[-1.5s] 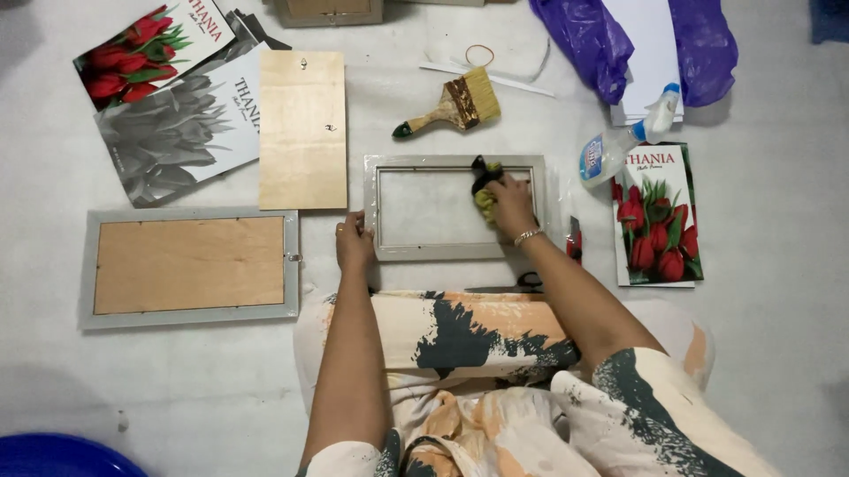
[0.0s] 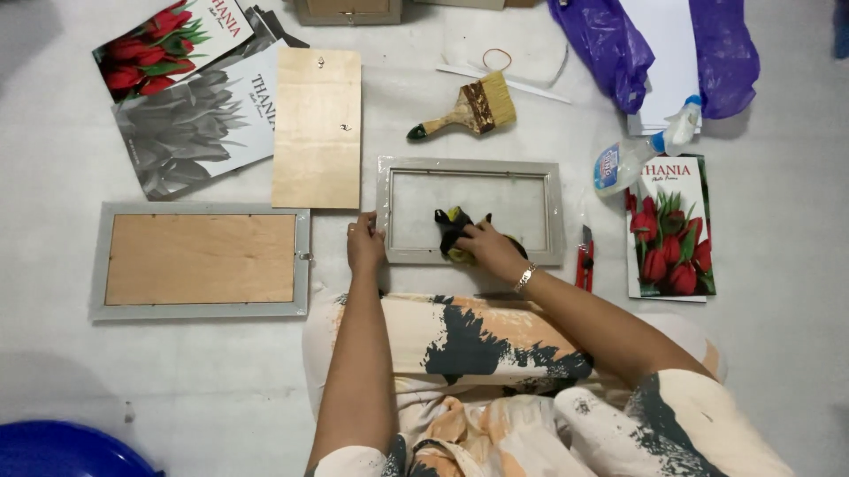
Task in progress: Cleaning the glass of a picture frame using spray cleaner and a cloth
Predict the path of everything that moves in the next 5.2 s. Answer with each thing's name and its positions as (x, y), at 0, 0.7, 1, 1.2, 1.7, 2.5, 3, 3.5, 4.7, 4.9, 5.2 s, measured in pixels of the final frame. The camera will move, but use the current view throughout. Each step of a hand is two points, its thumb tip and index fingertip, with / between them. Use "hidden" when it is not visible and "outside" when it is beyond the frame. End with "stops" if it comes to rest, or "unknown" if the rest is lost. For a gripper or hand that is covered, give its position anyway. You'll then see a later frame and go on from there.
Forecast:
black and yellow cloth: (462, 235) (416, 230) (416, 181) (409, 213) (408, 171) (410, 173) (422, 195) (481, 226) (524, 232) (522, 214) (524, 191)
right hand: (471, 249)/(458, 245) (429, 248)/(419, 238) (417, 203)/(411, 183) (413, 242)/(404, 224) (407, 187)/(400, 173) (408, 195)/(401, 179) (422, 214)/(418, 206) (491, 246)/(480, 234) (524, 235)/(525, 219) (516, 216)/(520, 201) (516, 195)/(521, 179)

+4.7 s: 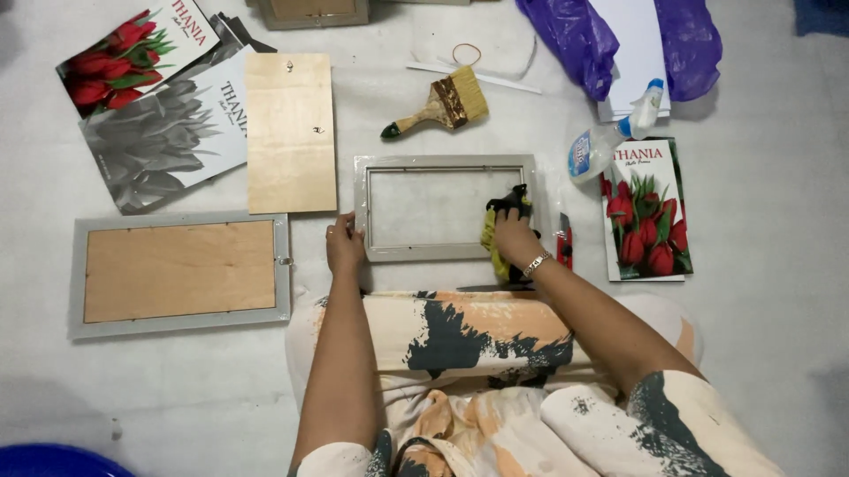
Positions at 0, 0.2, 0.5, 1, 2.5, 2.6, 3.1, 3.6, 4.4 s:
black and yellow cloth: (505, 225) (502, 207) (502, 184) (405, 187) (468, 215) (447, 213) (433, 220) (409, 209) (470, 211)
right hand: (505, 228)/(506, 212) (496, 209)/(499, 195) (495, 189)/(499, 172) (393, 200)/(399, 180) (467, 231)/(462, 224) (445, 229)/(441, 224) (435, 241)/(429, 231) (404, 231)/(398, 217) (484, 228)/(466, 215)

